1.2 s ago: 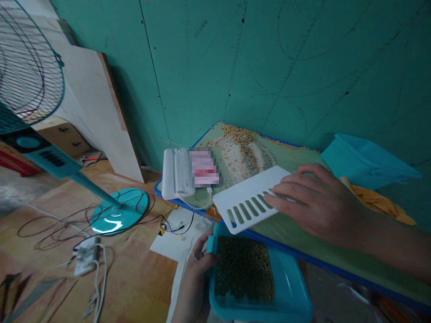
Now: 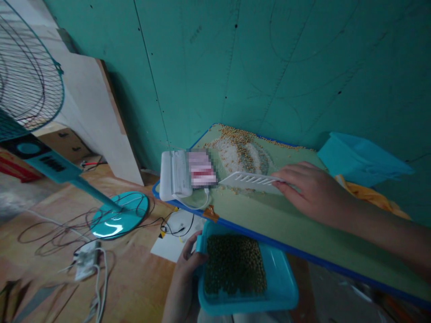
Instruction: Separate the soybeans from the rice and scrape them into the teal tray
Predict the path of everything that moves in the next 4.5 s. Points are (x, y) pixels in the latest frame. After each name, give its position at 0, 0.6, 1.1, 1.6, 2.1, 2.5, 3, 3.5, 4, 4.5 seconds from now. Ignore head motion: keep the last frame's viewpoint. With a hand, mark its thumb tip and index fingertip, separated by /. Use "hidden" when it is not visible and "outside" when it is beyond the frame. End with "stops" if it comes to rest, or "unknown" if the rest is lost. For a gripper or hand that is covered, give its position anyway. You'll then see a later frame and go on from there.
white slotted plastic scraper: (256, 183) (257, 185) (260, 192) (261, 203) (280, 219) (309, 186) (310, 195) (302, 212) (306, 230) (308, 237)
teal tray with beans: (245, 268) (246, 268) (246, 267) (247, 268) (250, 269) (248, 267) (249, 268) (252, 268) (254, 269) (255, 269)
left hand: (206, 254)/(202, 233) (208, 253)/(203, 233) (207, 252)/(203, 233) (209, 252)/(203, 232) (212, 252)/(206, 233) (212, 251)/(207, 232) (213, 249)/(208, 231) (217, 251)/(212, 231) stops
right hand: (277, 184)/(271, 183) (277, 186)/(272, 186) (283, 192)/(276, 192) (289, 204)/(280, 206) (321, 221)/(307, 221) (329, 186)/(318, 183) (332, 198)/(321, 196) (339, 221)/(324, 217) (347, 244)/(324, 241) (345, 247)/(323, 244)

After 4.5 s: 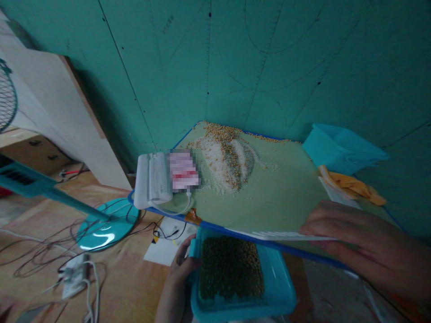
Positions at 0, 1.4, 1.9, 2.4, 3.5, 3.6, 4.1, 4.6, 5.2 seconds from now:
white slotted plastic scraper: (288, 236) (261, 191) (275, 193) (278, 202) (252, 239) (255, 234) (263, 192) (261, 196) (255, 196)
teal tray with beans: (241, 272) (242, 280) (243, 280) (236, 277) (238, 277) (238, 279) (239, 279) (238, 280) (237, 269)
right hand: (323, 243)/(302, 242) (276, 193)/(270, 195) (291, 194)/(281, 193) (299, 204)/(288, 203) (280, 249)/(269, 251) (280, 246)/(270, 249) (281, 196)/(271, 194) (278, 200)/(270, 200) (273, 198)/(265, 199)

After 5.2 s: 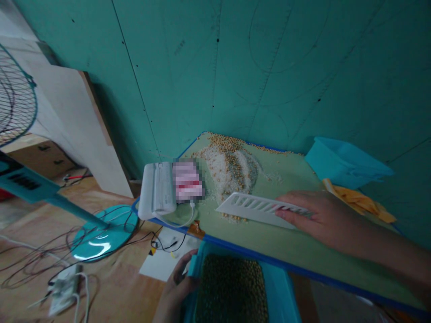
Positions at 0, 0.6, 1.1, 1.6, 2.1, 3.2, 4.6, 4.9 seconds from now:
white slotted plastic scraper: (261, 210) (261, 218) (263, 224) (266, 231) (268, 239) (258, 190) (253, 212) (252, 218)
teal tray with beans: (242, 289) (241, 292) (242, 295) (242, 297) (241, 297) (240, 298) (236, 295) (236, 296)
right hand: (280, 212)/(271, 213) (283, 220)/(274, 222) (288, 227)/(280, 231) (290, 234)/(284, 239) (297, 246)/(289, 249) (271, 191)/(266, 191) (271, 215)/(263, 216) (271, 221)/(263, 224)

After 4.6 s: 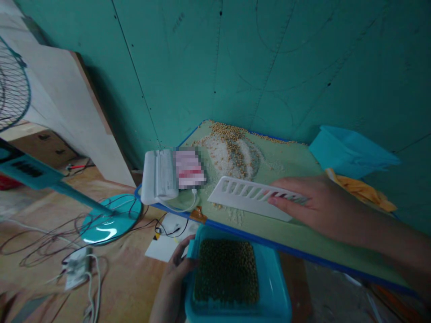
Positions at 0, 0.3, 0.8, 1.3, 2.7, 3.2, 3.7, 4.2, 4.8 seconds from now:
white slotted plastic scraper: (255, 197) (254, 203) (259, 219) (264, 219) (277, 196) (287, 203) (294, 211) stops
right hand: (274, 200)/(265, 201) (273, 205)/(265, 208) (282, 222)/(275, 227) (291, 225)/(282, 227) (307, 207)/(295, 205) (321, 213)/(308, 210) (329, 219)/(315, 217) (330, 222)/(316, 218) (326, 221)/(314, 216)

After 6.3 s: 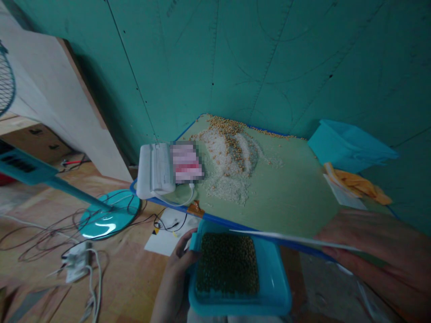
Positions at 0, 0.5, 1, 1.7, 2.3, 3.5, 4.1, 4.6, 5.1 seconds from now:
white slotted plastic scraper: (277, 226) (266, 226) (257, 181) (249, 196) (259, 206) (262, 208) (265, 210) (256, 224) (242, 244)
teal tray with beans: (238, 267) (237, 268) (235, 266) (234, 268) (235, 268) (234, 267) (234, 264) (236, 258) (231, 276)

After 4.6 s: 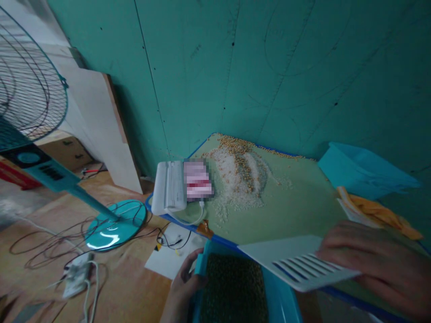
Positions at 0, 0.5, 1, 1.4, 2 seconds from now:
white slotted plastic scraper: (269, 251) (256, 272) (251, 266) (256, 260) (246, 204)
teal tray with beans: (246, 287) (240, 309) (240, 305) (241, 296) (244, 287)

